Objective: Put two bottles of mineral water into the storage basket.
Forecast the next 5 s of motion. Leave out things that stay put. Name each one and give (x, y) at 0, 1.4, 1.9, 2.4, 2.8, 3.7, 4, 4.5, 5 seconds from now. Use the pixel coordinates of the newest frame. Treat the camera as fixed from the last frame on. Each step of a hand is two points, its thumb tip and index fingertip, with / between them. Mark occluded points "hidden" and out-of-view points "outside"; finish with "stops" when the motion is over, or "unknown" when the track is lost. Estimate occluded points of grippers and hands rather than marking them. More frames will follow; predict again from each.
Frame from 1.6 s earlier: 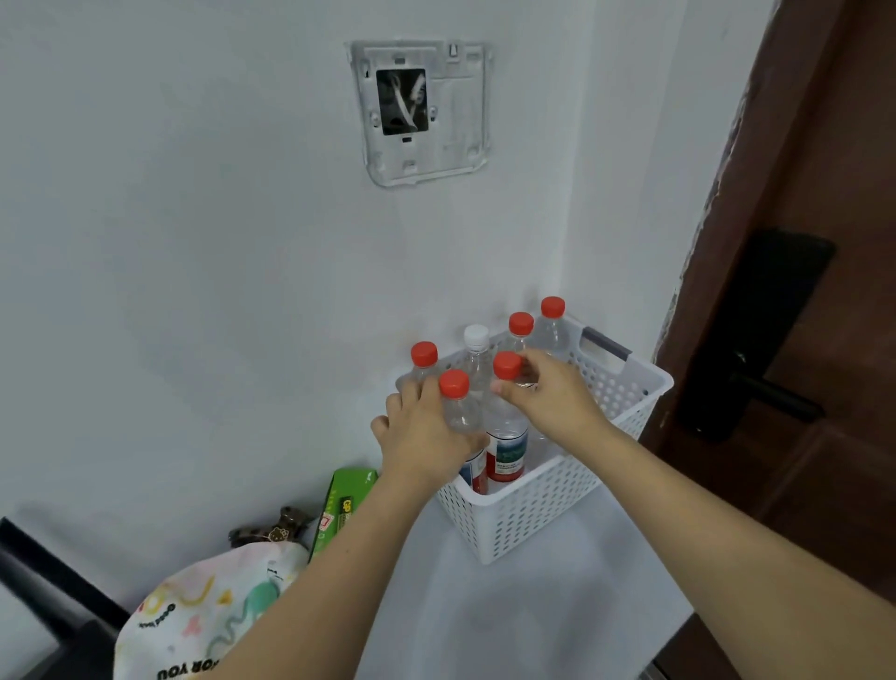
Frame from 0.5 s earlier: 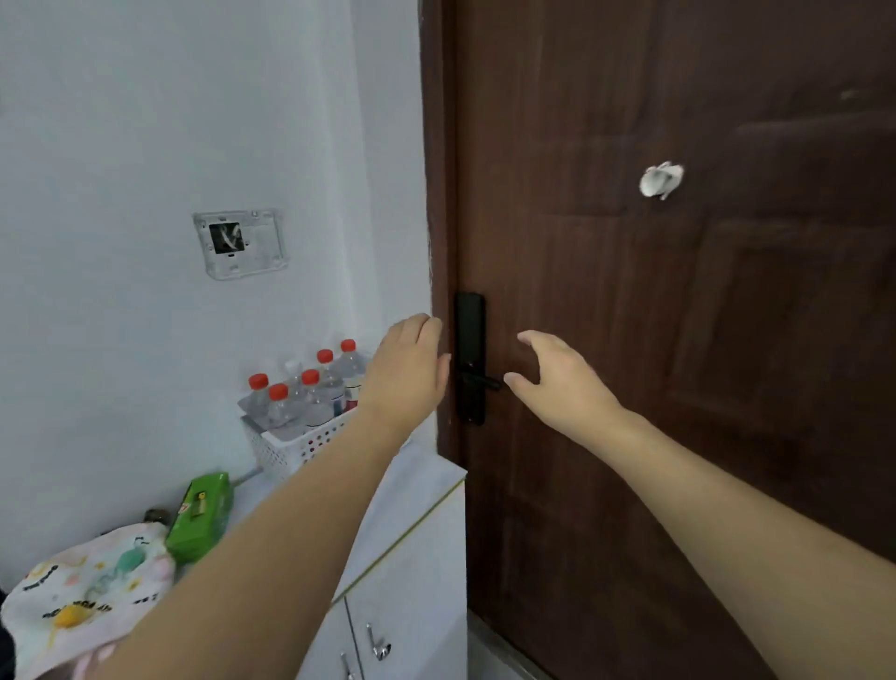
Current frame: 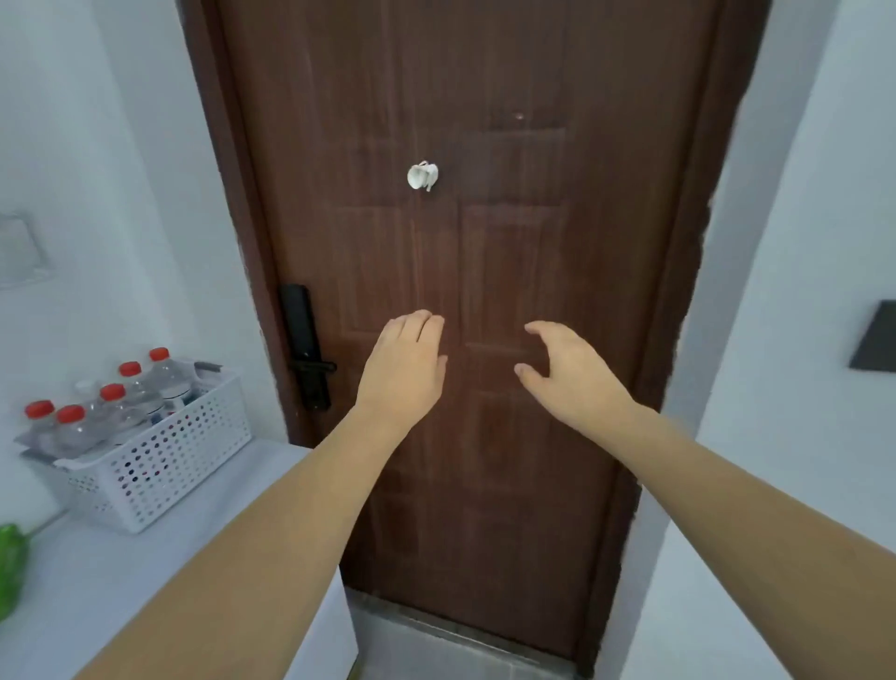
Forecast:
left hand: (442, 355)/(436, 319) outside outside outside outside outside outside unknown
right hand: (518, 363)/(527, 321) outside outside outside outside outside outside unknown

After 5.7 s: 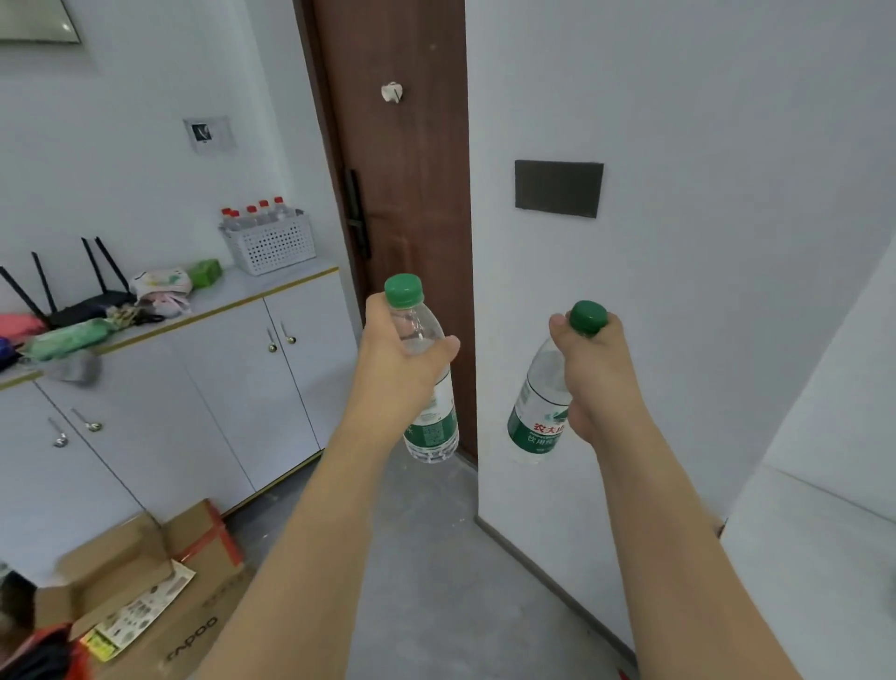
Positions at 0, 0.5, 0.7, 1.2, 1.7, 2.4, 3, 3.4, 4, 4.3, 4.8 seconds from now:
green-capped water bottle: (423, 372) (289, 258) (247, 233) (240, 211) (242, 164) (253, 180) (266, 212) stops
green-capped water bottle: (550, 383) (393, 287) (339, 257) (303, 224) (290, 171) (277, 188) (286, 215) stops
left hand: (456, 332)/(416, 302) (316, 239)/(289, 217) (273, 217)/(249, 197) (256, 198)/(239, 186) (245, 154)/(228, 149) (263, 174)/(251, 167) (275, 211)/(263, 201) (276, 214)/(266, 204) (276, 216)/(267, 205) (280, 200)/(272, 186) (318, 184)/(313, 164)
right hand: (559, 311)/(573, 307) (390, 239)/(399, 238) (335, 215)/(346, 214) (301, 193)/(307, 192) (287, 148)/(291, 145) (267, 171)/(272, 173) (279, 204)/(286, 203) (277, 207)/(281, 204) (281, 204)/(290, 200) (296, 194)/(307, 183) (335, 187)/(349, 171)

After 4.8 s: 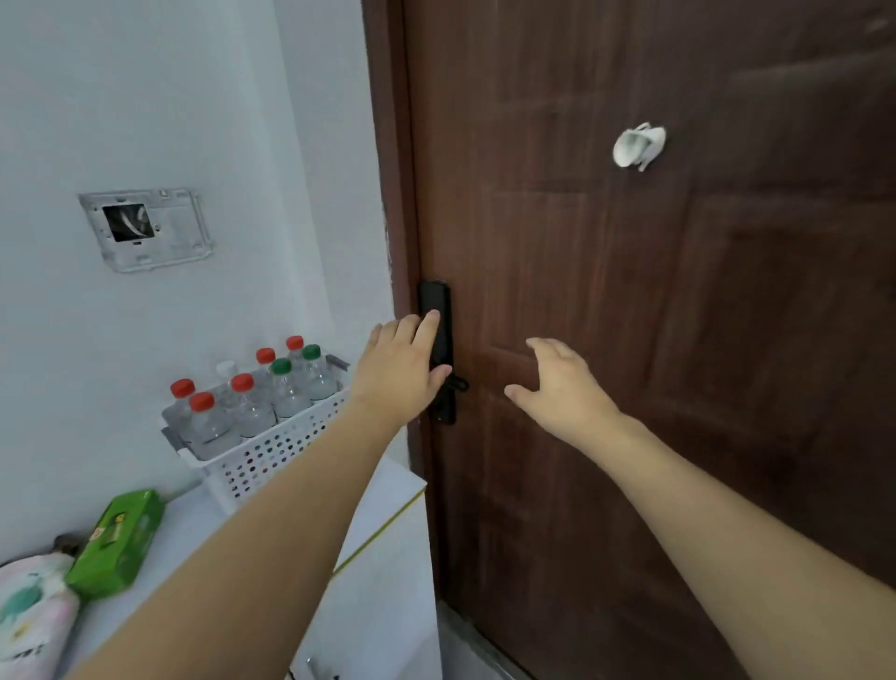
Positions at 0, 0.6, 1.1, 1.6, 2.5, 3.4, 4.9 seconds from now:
left hand: (446, 364)/(429, 310) (752, 478)/(722, 376) unknown
right hand: (508, 382)/(531, 333) outside unknown

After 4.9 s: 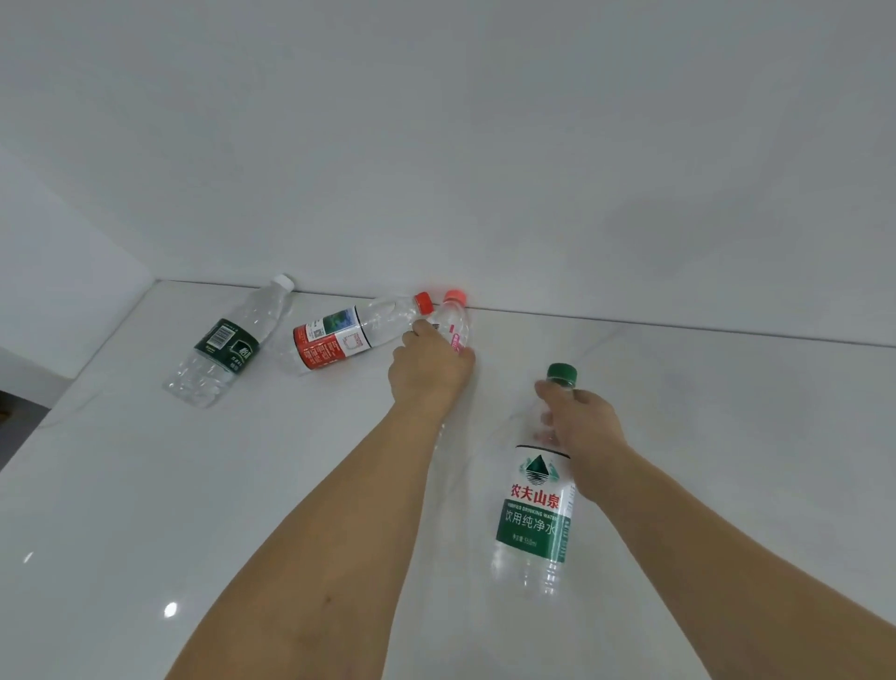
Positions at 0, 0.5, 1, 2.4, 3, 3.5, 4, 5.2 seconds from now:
clear pink-capped water bottle: (448, 358) (431, 373) hidden hidden hidden hidden outside outside
green-capped water bottle: (540, 484) (679, 450) hidden hidden hidden outside outside outside
left hand: (464, 347)/(422, 330) (483, 372)/(408, 317) unknown
right hand: (535, 383)/(543, 399) (652, 278)/(660, 315) unknown

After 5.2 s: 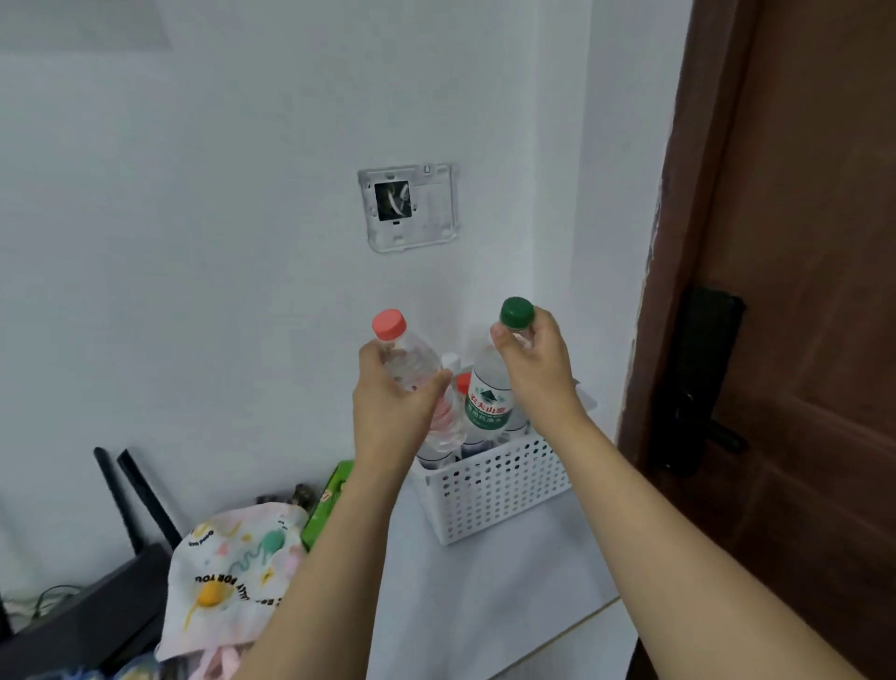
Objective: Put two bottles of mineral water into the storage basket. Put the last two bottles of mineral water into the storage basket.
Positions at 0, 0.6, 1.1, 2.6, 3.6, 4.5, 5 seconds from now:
clear pink-capped water bottle: (417, 386) (435, 419) (438, 439) hidden hidden hidden hidden
green-capped water bottle: (497, 373) (487, 421) (478, 430) (493, 433) (493, 433) hidden hidden
left hand: (450, 366)/(403, 342) (459, 421)/(428, 389) (460, 451)/(426, 415) (475, 405)/(463, 375) unknown
right hand: (490, 319)/(499, 308) (482, 380)/(492, 364) (464, 408)/(469, 396) (600, 448)/(624, 396) unknown

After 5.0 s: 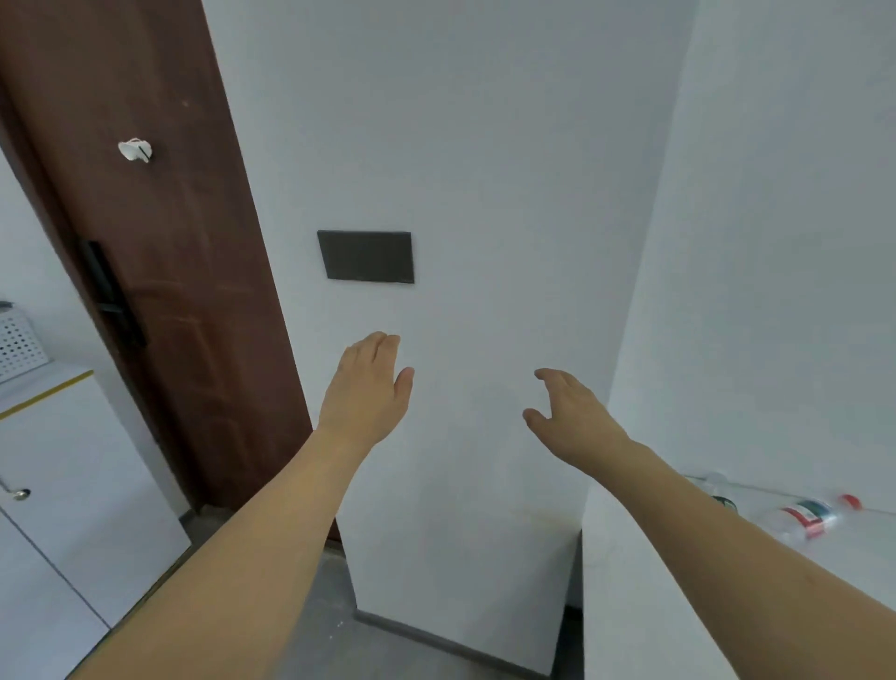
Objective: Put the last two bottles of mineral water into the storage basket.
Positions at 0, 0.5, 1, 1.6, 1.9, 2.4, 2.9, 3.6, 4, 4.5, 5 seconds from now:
white-capped water bottle with dark green label: (718, 499) (718, 499) (718, 499) (718, 499) (717, 502) (714, 517) (796, 493) outside outside outside (130, 668)
red-capped water bottle with red label: (804, 520) (804, 520) (804, 520) (804, 520) (801, 523) (792, 535) (858, 509) outside outside outside (323, 516)
left hand: (407, 369)/(391, 338) (624, 408)/(600, 375) (817, 424)/(781, 392) (774, 473)/(734, 460) (744, 493)/(715, 480) (747, 494)/(726, 487) (805, 464)/(792, 461) outside outside outside (128, 529)/(92, 546)
right hand: (529, 406)/(540, 368) (759, 440)/(756, 403) outside (871, 497)/(873, 512) (818, 479)/(831, 509) (808, 491)/(822, 513) (864, 462)/(861, 471) outside outside outside/(790, 645) (266, 447)/(276, 425)

